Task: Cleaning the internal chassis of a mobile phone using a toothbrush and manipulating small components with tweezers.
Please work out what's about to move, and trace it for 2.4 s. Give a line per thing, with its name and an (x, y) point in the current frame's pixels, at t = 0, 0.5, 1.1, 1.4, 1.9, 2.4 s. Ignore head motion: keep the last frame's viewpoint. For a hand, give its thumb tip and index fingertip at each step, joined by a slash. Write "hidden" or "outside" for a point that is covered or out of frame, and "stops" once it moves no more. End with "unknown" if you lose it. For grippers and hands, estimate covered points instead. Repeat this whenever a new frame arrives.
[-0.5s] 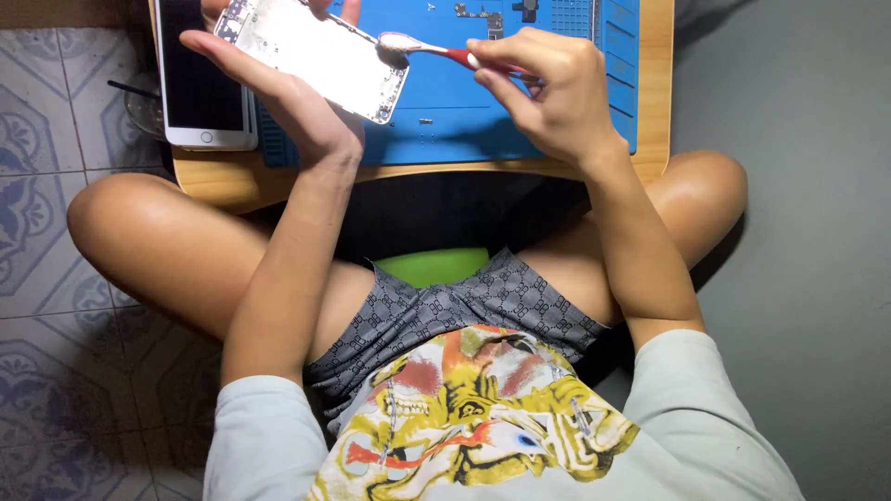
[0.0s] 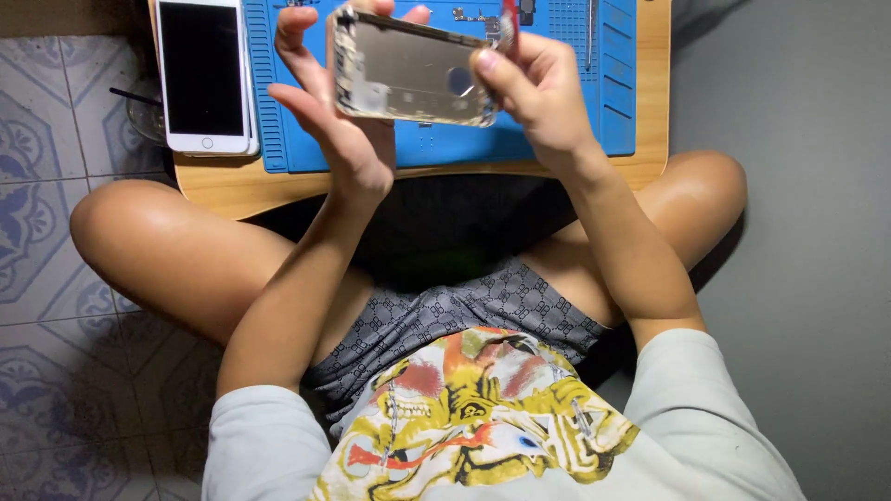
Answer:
metal phone chassis: (414, 70) (459, 129) (424, 98) (420, 91) (414, 90) (400, 86)
red and white toothbrush: (510, 25) (507, 19) (468, 46) (473, 42) (484, 32) (488, 23)
left hand: (272, 99)/(324, 13) (463, 96)/(461, 26) (420, 69)/(423, 13) (411, 61)/(430, 33) (359, 37)/(425, 8) (349, 29)/(425, 19)
right hand: (481, 63)/(476, 80) (492, 60)/(484, 36) (486, 44)/(497, 41) (490, 45)/(500, 38) (502, 36)/(511, 33) (496, 27)/(505, 21)

